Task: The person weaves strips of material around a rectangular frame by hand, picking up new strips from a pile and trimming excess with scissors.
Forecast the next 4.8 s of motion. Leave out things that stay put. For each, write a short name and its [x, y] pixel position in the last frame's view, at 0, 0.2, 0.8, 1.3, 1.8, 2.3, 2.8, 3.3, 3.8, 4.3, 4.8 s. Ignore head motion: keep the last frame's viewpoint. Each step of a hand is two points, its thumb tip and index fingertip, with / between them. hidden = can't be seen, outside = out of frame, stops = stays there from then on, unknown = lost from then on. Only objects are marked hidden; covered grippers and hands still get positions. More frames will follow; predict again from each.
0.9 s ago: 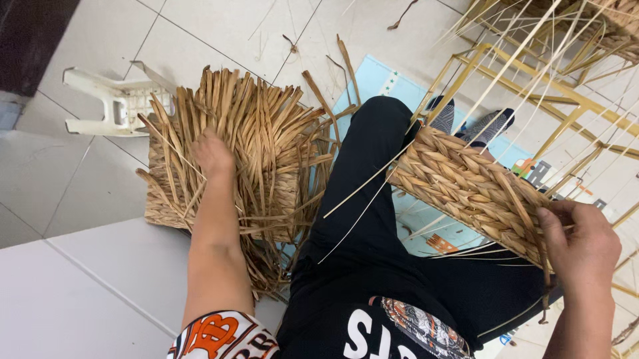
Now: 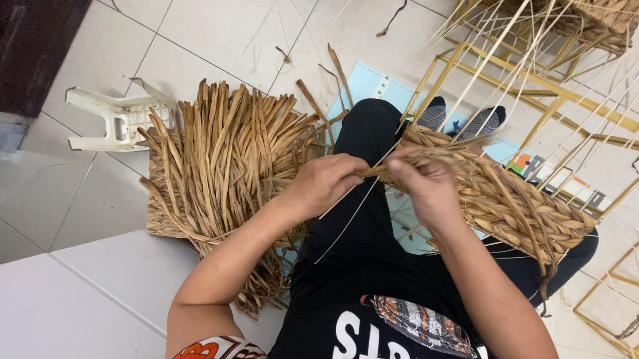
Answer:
dried brown weaving strip: [377, 171] [373, 173] [390, 184] [416, 190] [435, 167] [503, 198] [581, 224] [523, 209] [528, 213] [578, 196] [525, 194]
left hand: [360, 179]/[363, 168] [344, 182]/[345, 176] [378, 188]/[382, 189] [400, 192]/[408, 189] [429, 170]/[434, 166] [453, 138]/[458, 140] [471, 165]/[470, 158] [476, 180]/[475, 175] [474, 188]/[475, 181] [551, 236]/[570, 182] [524, 198]/[531, 193]
right hand: [392, 167]/[389, 159] [416, 166]/[416, 164] [461, 167]/[461, 156] [475, 171]/[473, 174] [433, 204]/[430, 174] [541, 243]/[535, 235] outside [487, 195]/[492, 177] [487, 197]/[493, 185] [602, 182]/[594, 173] [516, 205]/[514, 210]

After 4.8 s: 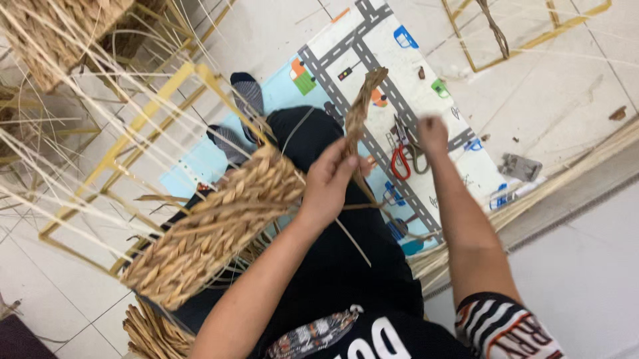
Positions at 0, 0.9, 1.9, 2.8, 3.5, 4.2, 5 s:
yellow rectangular frame with partly woven basket: [190, 199] [190, 199] [190, 199] [190, 199] [190, 199] [304, 124] [308, 127]
dried brown weaving strip: [353, 150] [389, 140] [379, 175] [367, 199] [340, 174] [360, 150] [357, 146]
red-handled scissors: [398, 155] [442, 171] [461, 208] [424, 218] [419, 177] hidden hidden
left hand: [353, 155]/[360, 142] [386, 141]/[392, 120] [393, 134]/[386, 125] [383, 173]/[374, 162] [255, 160]/[254, 155] [255, 141]/[249, 131] [258, 142]/[252, 135]
right hand: [416, 116]/[422, 118] [419, 191]/[434, 191] [446, 247]/[421, 197] [434, 241]/[402, 200] [438, 141]/[446, 141] [290, 146]/[296, 135] [274, 156]/[272, 146]

